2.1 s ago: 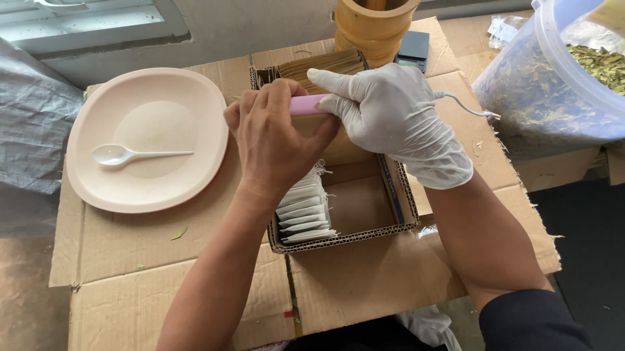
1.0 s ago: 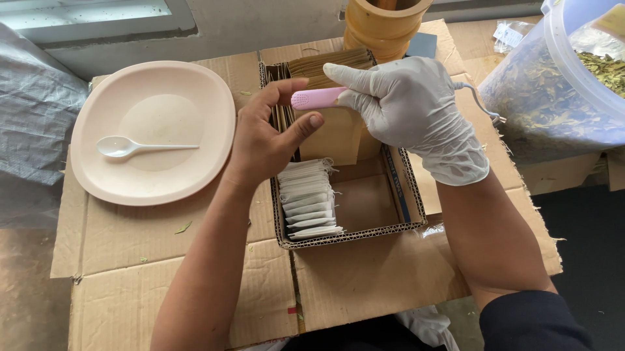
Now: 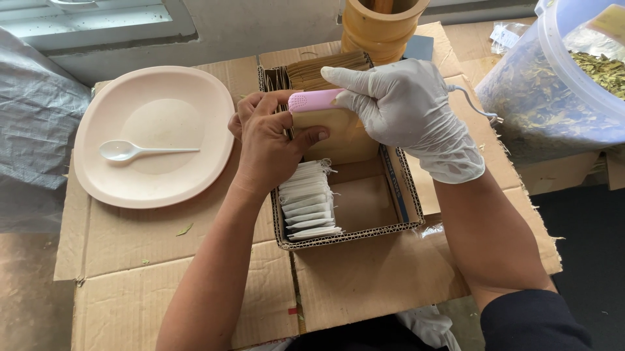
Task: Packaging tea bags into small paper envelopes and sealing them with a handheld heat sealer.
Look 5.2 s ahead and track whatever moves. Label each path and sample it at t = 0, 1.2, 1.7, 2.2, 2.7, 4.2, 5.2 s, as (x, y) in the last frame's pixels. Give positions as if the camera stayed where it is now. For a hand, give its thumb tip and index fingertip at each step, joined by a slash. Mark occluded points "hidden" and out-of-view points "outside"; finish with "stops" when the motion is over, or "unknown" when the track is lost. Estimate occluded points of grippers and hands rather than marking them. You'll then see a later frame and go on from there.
pink handheld heat sealer: (329, 98) (331, 99) (337, 99) (342, 109) (344, 111) (459, 80) (440, 97)
brown paper envelope: (336, 135) (337, 134) (339, 134) (342, 139) (342, 142) (358, 149) (358, 149)
left hand: (327, 130)/(319, 115) (327, 127)/(317, 117) (330, 134)/(319, 114) (329, 141)/(311, 132) (328, 142)/(308, 117) (432, 103)/(416, 78) (414, 108)/(395, 109)
right hand: (337, 92)/(331, 68) (336, 92)/(330, 66) (342, 97)/(338, 59) (347, 105)/(343, 80) (350, 108)/(343, 84) (440, 102)/(459, 55) (436, 105)/(445, 75)

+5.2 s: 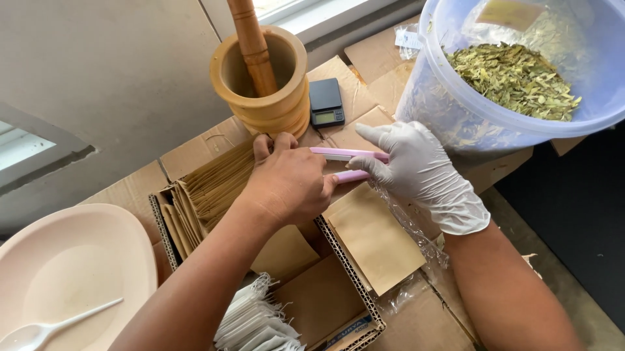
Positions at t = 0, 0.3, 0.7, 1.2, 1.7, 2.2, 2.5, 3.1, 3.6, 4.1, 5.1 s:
pink handheld heat sealer: (353, 164) (351, 167) (356, 167) (356, 162) (358, 167) (354, 167) (355, 165) (369, 185) stops
brown paper envelope: (282, 249) (282, 249) (282, 249) (282, 249) (282, 249) (282, 249) (282, 249) (282, 249) (265, 248) (248, 252) (272, 242)
left hand: (333, 179)/(318, 178) (334, 184)/(321, 186) (340, 180)/(323, 176) (345, 188)/(324, 182) (339, 181)/(326, 182) (344, 185)/(333, 186) (344, 185)/(336, 187) (266, 242)/(258, 218) (237, 251)/(238, 241) (242, 273)/(198, 223) (250, 253)/(245, 245)
right hand: (357, 162)/(355, 126) (352, 167)/(347, 137) (352, 170)/(347, 139) (355, 167)/(348, 137) (353, 164)/(348, 143) (348, 173)/(343, 148) (351, 172)/(344, 146) (295, 241)/(265, 207) (255, 245)/(224, 192) (256, 241)/(224, 174) (291, 244)/(250, 193)

